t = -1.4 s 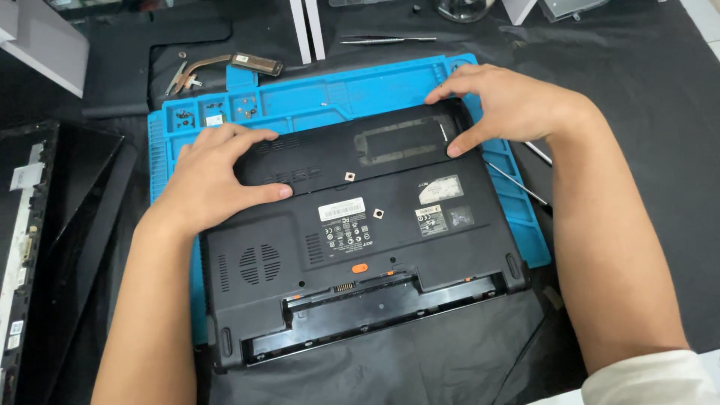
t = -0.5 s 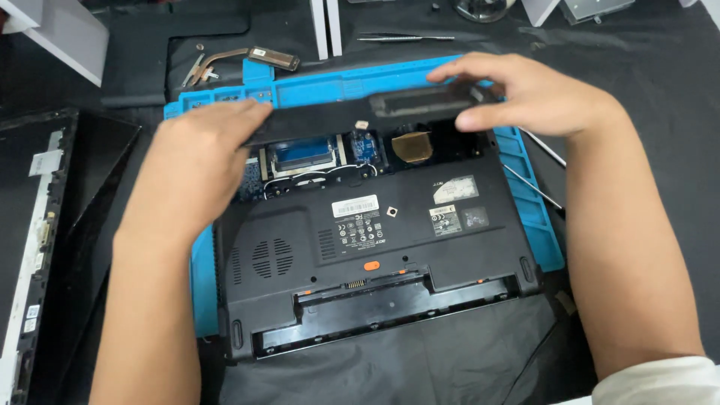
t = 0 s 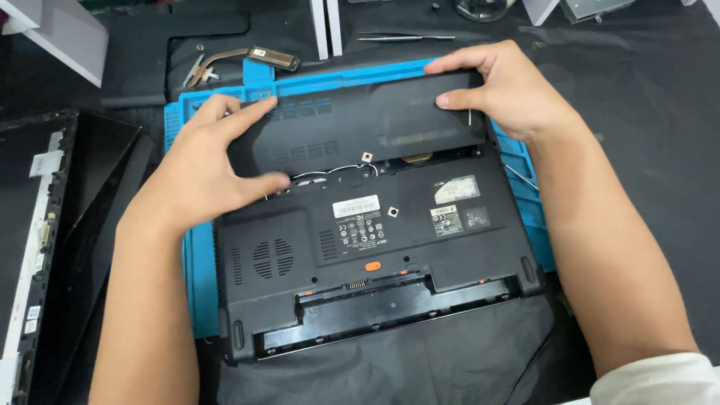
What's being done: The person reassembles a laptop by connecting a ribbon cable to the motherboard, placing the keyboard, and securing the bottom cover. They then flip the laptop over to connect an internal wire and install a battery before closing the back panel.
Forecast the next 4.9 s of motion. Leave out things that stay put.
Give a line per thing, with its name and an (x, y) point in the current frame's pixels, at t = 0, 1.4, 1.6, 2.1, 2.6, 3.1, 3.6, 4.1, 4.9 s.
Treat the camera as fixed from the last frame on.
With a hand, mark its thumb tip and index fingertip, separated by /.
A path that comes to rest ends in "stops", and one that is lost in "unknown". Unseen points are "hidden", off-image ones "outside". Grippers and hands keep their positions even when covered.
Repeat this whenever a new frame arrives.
black laptop body: (375, 228) (375, 228) (375, 228) (363, 223) (358, 217) (366, 223) (364, 224) (367, 215) (354, 215)
black vented laptop access cover: (358, 126) (356, 147) (356, 146) (352, 148) (344, 148) (352, 153) (352, 152) (353, 148) (341, 139)
left hand: (276, 180)/(270, 100) (286, 151)/(284, 130) (303, 164)/(295, 116) (301, 167)/(302, 121) (381, 207)/(369, 131) (249, 186)/(235, 149) (237, 167)/(195, 188) (235, 159)/(210, 166) (210, 138)/(227, 137)
right hand: (441, 104)/(427, 71) (441, 134)/(435, 97) (441, 132)/(438, 96) (430, 161)/(428, 96) (406, 151)/(408, 102) (371, 148)/(365, 119) (402, 118)/(429, 103) (396, 124)/(427, 102) (383, 132)/(401, 101)

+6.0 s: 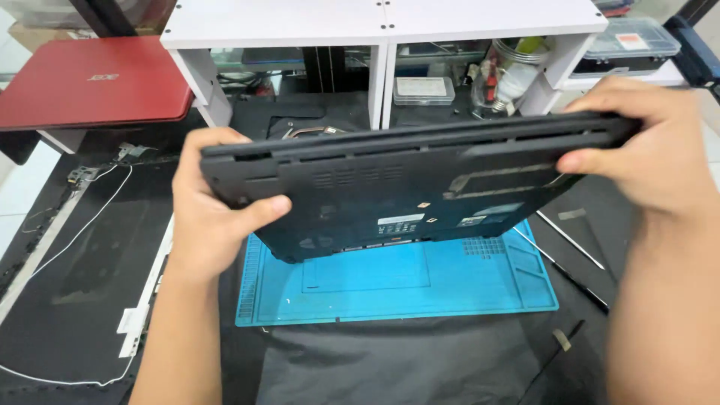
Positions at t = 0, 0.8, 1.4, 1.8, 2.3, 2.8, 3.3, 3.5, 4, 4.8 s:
black laptop body: (411, 189) (391, 195) (396, 190) (383, 188) (382, 185) (378, 184) (390, 186) (388, 187) (384, 186) (389, 164)
black vented laptop access cover: (419, 177) (400, 184) (415, 200) (398, 192) (387, 168) (399, 176) (400, 161) (399, 162) (401, 162) (395, 140)
left hand: (286, 199)/(241, 147) (287, 181)/(236, 162) (243, 148)/(236, 141) (228, 190)/(246, 167) (250, 160)/(246, 182) (256, 170)/(239, 126) (273, 164)/(224, 107) (277, 164)/(229, 112) (295, 200)/(244, 137) (289, 193)/(245, 140)
right hand: (558, 165)/(570, 124) (414, 191)/(420, 159) (387, 193)/(441, 176) (415, 141)/(462, 145) (402, 214)/(392, 185) (424, 198)/(417, 193) (419, 195)/(410, 180) (419, 189)/(457, 127) (454, 189)/(517, 104) (526, 160)/(524, 119)

